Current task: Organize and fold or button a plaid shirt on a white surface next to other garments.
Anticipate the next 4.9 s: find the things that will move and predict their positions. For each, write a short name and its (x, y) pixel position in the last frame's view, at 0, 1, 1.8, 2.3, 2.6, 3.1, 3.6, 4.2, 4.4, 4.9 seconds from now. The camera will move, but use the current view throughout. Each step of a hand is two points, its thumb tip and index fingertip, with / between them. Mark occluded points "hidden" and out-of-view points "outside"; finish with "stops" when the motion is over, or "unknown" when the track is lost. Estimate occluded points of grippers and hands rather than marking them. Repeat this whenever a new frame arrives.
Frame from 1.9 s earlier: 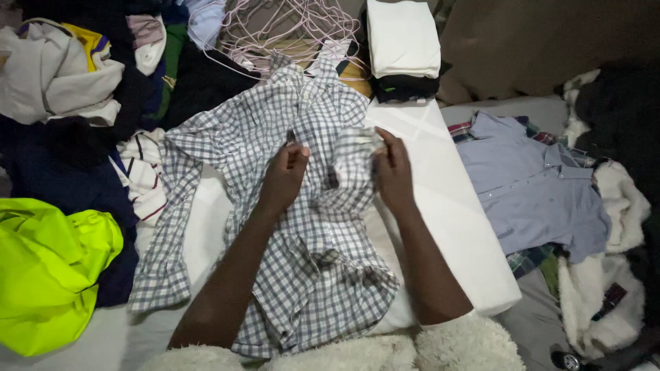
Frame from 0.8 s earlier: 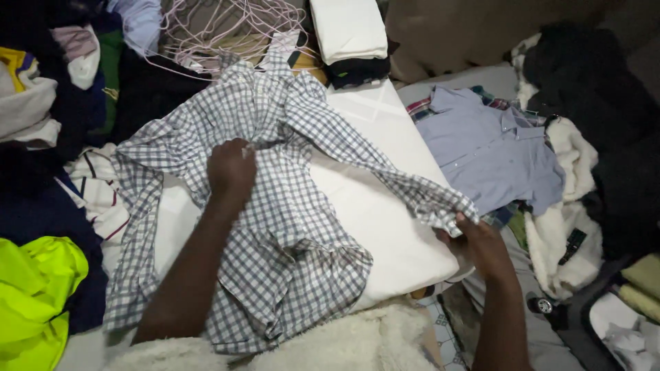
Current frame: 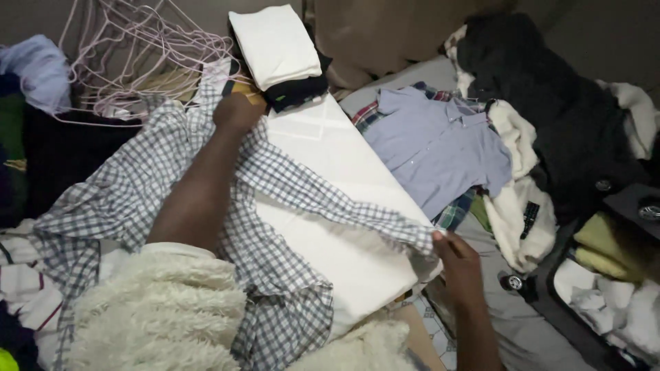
white and grey plaid long-sleeve shirt: (225, 211) (206, 221) (224, 222) (213, 215) (217, 208) (198, 209) (219, 217) (230, 209) (229, 219) (217, 223)
left hand: (262, 104)/(247, 109) (222, 109)/(210, 109) (280, 116)/(275, 105) (325, 195)/(332, 214) (258, 159)/(277, 178) (242, 169)/(249, 170) (273, 134)/(275, 145) (256, 93)/(260, 101) (286, 126)/(276, 126) (248, 173)/(254, 173)
right hand: (432, 236)/(426, 242) (464, 280)/(462, 290) (489, 278)/(474, 273) (454, 240)/(457, 237) (467, 241)/(467, 239) (443, 268)/(445, 250) (456, 264)/(447, 258) (442, 263)/(441, 258) (451, 250)/(468, 234) (407, 270)/(396, 253)

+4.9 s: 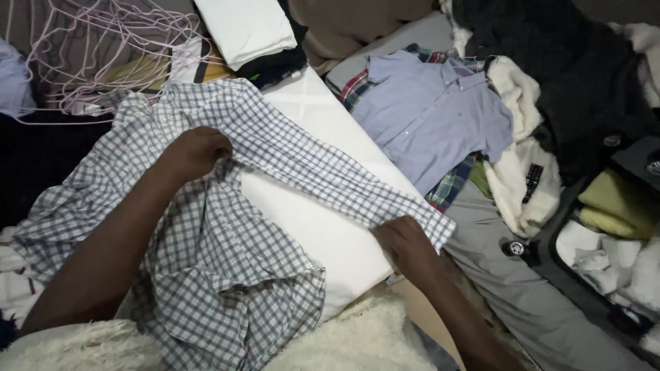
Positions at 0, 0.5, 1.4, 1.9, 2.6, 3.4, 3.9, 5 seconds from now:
white and grey plaid long-sleeve shirt: (191, 206) (177, 201) (174, 199) (169, 199) (175, 201) (183, 200) (218, 185) (213, 209)
left hand: (223, 154)/(229, 153) (304, 162)/(300, 162) (269, 116)/(271, 115) (294, 150)/(295, 144) (312, 163)/(305, 145) (203, 97)/(199, 82) (261, 66)/(252, 65) (163, 264)/(147, 255)
right hand: (388, 243)/(377, 227) (349, 217)/(344, 202) (390, 217)/(389, 208) (346, 238)/(347, 229) (386, 214)/(388, 194) (429, 237)/(434, 221) (522, 175)/(537, 167) (263, 244)/(262, 220)

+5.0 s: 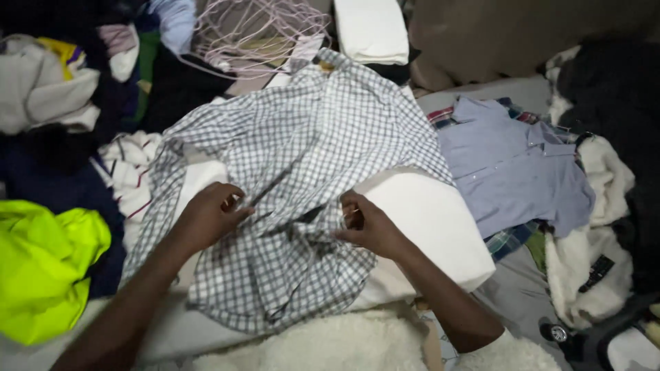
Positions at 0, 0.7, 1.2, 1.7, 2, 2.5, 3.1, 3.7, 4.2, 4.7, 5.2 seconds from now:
white and grey plaid long-sleeve shirt: (304, 180) (314, 197) (327, 194) (338, 206) (343, 205) (346, 206) (331, 213) (335, 205) (335, 218) (334, 213) (337, 204)
left hand: (251, 211)/(239, 199) (254, 231)/(242, 227) (266, 253)/(255, 239) (280, 282)/(281, 281) (288, 285)/(295, 278) (226, 174)/(234, 174) (133, 173)/(141, 163) (139, 162)/(125, 144) (264, 188)/(259, 176) (268, 146)/(253, 137) (270, 148)/(270, 152)
right hand: (335, 225)/(339, 205) (424, 251)/(436, 236) (455, 246)/(462, 240) (473, 263)/(490, 249) (472, 263)/(488, 248) (451, 229)/(465, 217) (283, 183)/(282, 157) (296, 175)/(296, 151) (329, 130)/(309, 140) (287, 162)/(293, 155) (319, 138)/(321, 135)

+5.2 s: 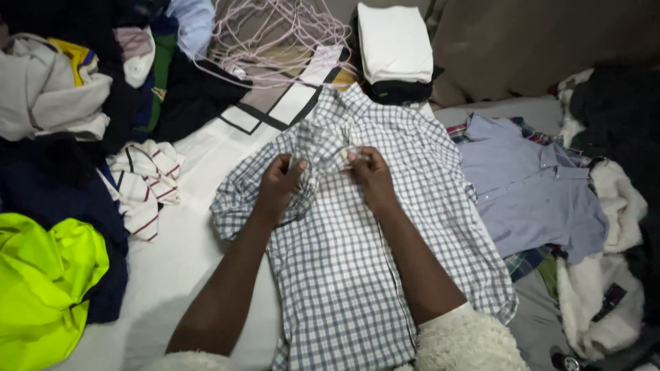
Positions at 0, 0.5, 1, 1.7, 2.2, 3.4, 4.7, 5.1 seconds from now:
left hand: (303, 164)/(300, 167) (307, 160)/(299, 144) (327, 163)/(313, 145) (322, 161)/(316, 150) (310, 147)/(308, 143) (330, 163)/(327, 157) (325, 165)/(327, 157) (329, 169)/(328, 159)
right hand: (353, 156)/(353, 152) (349, 159)/(355, 160) (346, 162)/(349, 159) (339, 178)/(338, 172) (346, 158)/(349, 159) (337, 164)/(340, 157) stops

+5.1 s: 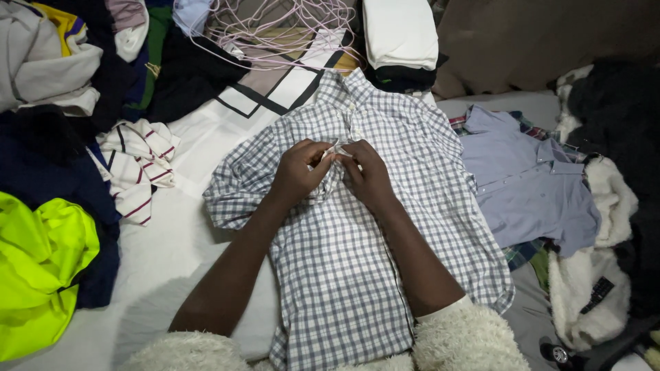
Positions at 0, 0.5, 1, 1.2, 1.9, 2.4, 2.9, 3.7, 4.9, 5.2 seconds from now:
left hand: (332, 158)/(331, 148) (333, 159)/(329, 147) (333, 164)/(331, 153) (334, 162)/(333, 152) (334, 161)/(333, 150) (333, 161)/(332, 152) (332, 160)/(331, 158) (328, 158)/(325, 155) (321, 158)/(318, 147) (319, 144)/(322, 139)
right hand: (341, 159)/(340, 151) (340, 156)/(336, 152) (338, 161)/(332, 142) (340, 158)/(338, 142) (341, 156)/(341, 150) (339, 158)/(338, 146) (338, 156)/(338, 141) (336, 161)/(336, 156) (345, 158)/(348, 151) (367, 140)/(362, 142)

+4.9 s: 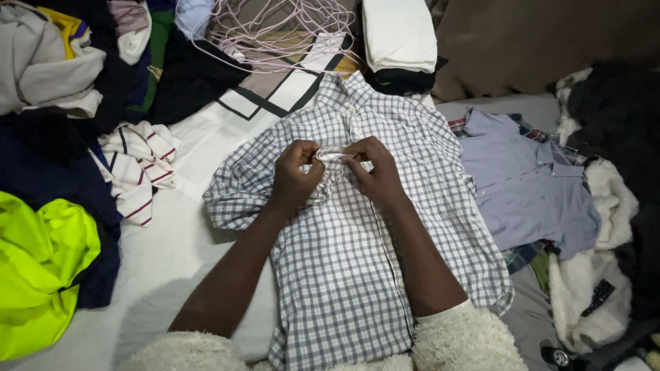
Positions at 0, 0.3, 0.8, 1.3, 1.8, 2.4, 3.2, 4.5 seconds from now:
left hand: (321, 160)/(318, 149) (318, 146)/(322, 141) (292, 157)/(292, 166) (318, 159)/(308, 161) (323, 154)/(317, 160) (308, 133)/(307, 146) (307, 129)/(299, 147) (173, 193)/(197, 193)
right hand: (344, 159)/(347, 153) (366, 142)/(361, 143) (383, 134)/(387, 155) (357, 149)/(358, 153) (384, 133)/(385, 150) (374, 138)/(383, 137) (369, 136)/(372, 145) (265, 204)/(255, 192)

